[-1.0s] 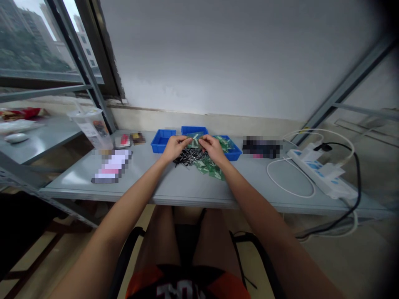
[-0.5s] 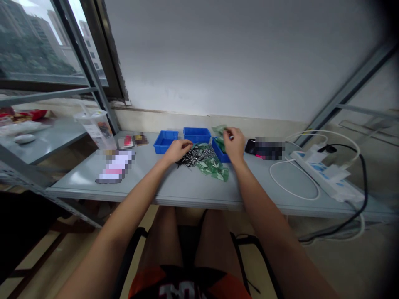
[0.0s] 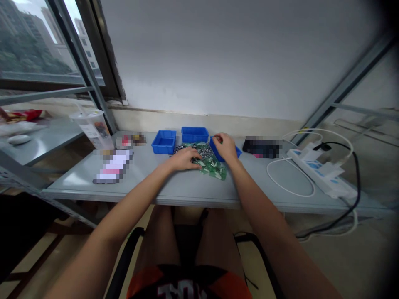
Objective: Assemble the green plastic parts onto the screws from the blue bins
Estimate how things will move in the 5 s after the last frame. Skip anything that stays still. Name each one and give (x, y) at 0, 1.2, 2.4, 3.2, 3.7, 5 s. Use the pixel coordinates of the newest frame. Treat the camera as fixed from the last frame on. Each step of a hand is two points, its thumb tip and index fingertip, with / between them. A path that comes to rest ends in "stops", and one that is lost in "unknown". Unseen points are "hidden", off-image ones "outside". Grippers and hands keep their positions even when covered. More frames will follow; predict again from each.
stack of green circuit boards: (199, 162) (196, 146) (194, 142) (197, 142) (197, 141) (198, 144)
left hand: (201, 167)/(202, 160) (195, 144)/(196, 144) (196, 146)/(193, 148) (195, 147)/(193, 149) (193, 143)/(193, 146) (193, 143)/(194, 142)
right hand: (215, 137)/(214, 137) (197, 145)/(197, 145) (199, 143)/(198, 143) (201, 141)/(201, 144) (201, 143)/(202, 142) (198, 147)/(201, 150)

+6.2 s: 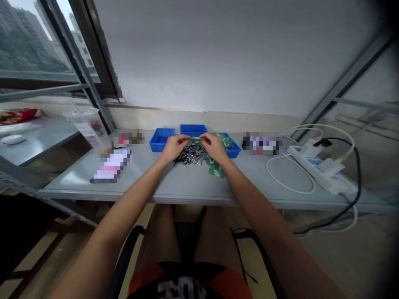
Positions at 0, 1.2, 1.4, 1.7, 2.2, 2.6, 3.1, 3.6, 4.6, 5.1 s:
stack of green circuit boards: (195, 140) (194, 138) (194, 137) (194, 139) (217, 137) hidden hidden hidden hidden hidden
stack of green circuit boards: (216, 169) (216, 169) (216, 169) (216, 169) (216, 169) (217, 168) (210, 155) (195, 141) (201, 140) (197, 139)
left hand: (190, 141)/(192, 140) (190, 138)/(189, 142) (190, 139)/(190, 143) (190, 141)/(192, 140) (191, 148)/(193, 148) (214, 177)/(213, 166) (205, 153)/(205, 154) (189, 139)/(191, 138) (198, 140)/(197, 140) (194, 137)/(192, 136)
right hand: (199, 140)/(199, 140) (198, 139)/(199, 142) (198, 139)/(199, 143) (201, 139)/(198, 139) (217, 137)/(220, 143) (216, 131)/(214, 127) (211, 132)/(208, 129) (194, 143)/(190, 139) (201, 133)/(204, 135) (199, 136)/(201, 140)

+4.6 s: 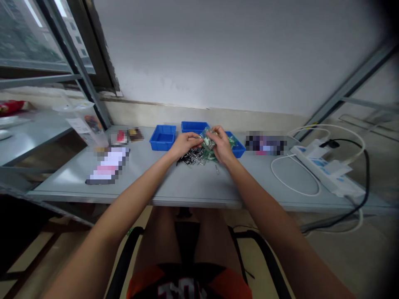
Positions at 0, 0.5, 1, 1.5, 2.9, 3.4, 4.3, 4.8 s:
stack of green circuit boards: (206, 140) (201, 138) (202, 133) (203, 129) (203, 134) (201, 135) (201, 132) (201, 136)
left hand: (203, 139)/(202, 139) (198, 136)/(196, 135) (198, 135)/(197, 137) (202, 138)/(204, 139) (198, 136)/(197, 135) (196, 135)/(196, 132) (200, 137)/(203, 135) (198, 137)/(197, 140)
right hand: (207, 132)/(209, 134) (204, 135)/(205, 139) (207, 133)/(206, 134) (204, 134)/(202, 135) (203, 136)/(201, 136) (206, 134)/(206, 139) (204, 135)/(199, 135) (202, 138)/(200, 138)

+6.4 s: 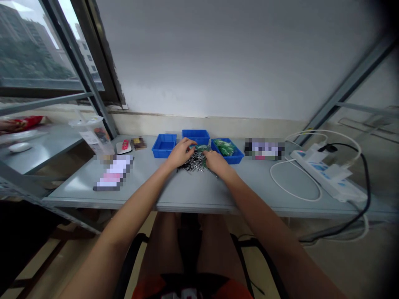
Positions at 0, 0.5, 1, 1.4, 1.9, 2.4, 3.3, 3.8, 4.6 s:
stack of green circuit boards: (203, 150) (202, 151) (199, 149) (197, 151) (198, 148) (200, 148) (199, 144) (201, 141) (226, 133)
left hand: (194, 148)/(198, 146) (196, 150)/(197, 147) (196, 147)/(197, 147) (197, 150)/(198, 149) (197, 150)/(195, 151) (199, 151)/(196, 151) (195, 145)/(194, 145) (199, 145)/(200, 144) (189, 143)/(192, 137)
right hand: (209, 159)/(203, 157) (210, 146)/(205, 145) (204, 145)/(202, 143) (199, 149)/(197, 148) (200, 150)/(199, 150) (199, 150)/(197, 149) (202, 146)/(202, 148) (198, 147)/(198, 143) (227, 137)/(224, 134)

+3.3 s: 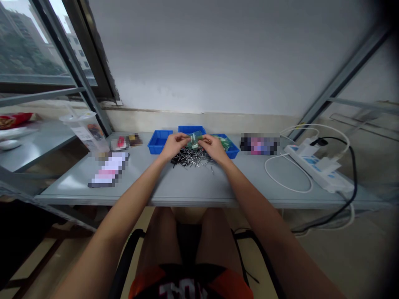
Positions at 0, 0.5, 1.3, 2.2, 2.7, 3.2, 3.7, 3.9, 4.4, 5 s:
stack of green circuit boards: (195, 139) (196, 136) (221, 128) hidden hidden hidden hidden hidden hidden hidden
stack of green circuit boards: hidden hidden (194, 145) (188, 145) (188, 137) (193, 141) (193, 138) stops
left hand: (190, 140)/(189, 140) (195, 140)/(196, 139) (185, 139)/(188, 132) (179, 138)/(183, 133) (185, 140)/(187, 134) (191, 143)/(191, 142) (190, 141)/(189, 140) (190, 141)/(189, 141) (190, 141)/(189, 141) (190, 138)/(190, 141)
right hand: (198, 142)/(198, 143) (194, 142)/(194, 138) (223, 132)/(220, 129) (195, 146)/(195, 146) (193, 138)/(189, 134) (197, 141)/(194, 136) (196, 140)/(196, 139) (196, 140)/(197, 141) (195, 141)/(197, 140) (194, 142)/(196, 130)

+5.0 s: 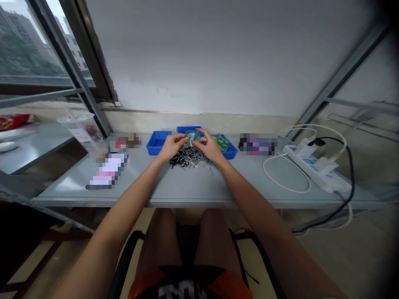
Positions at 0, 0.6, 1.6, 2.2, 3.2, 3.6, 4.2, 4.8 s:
stack of green circuit boards: (193, 136) (193, 136) (193, 138) (193, 138) (193, 137) (193, 140) (217, 141) hidden
right hand: (193, 142)/(195, 130) (193, 141)/(195, 131) (194, 141)/(194, 132) (194, 142)/(194, 132) (194, 140)/(194, 132) (196, 137)/(196, 136) (218, 137)/(218, 139) (206, 137)/(206, 132)

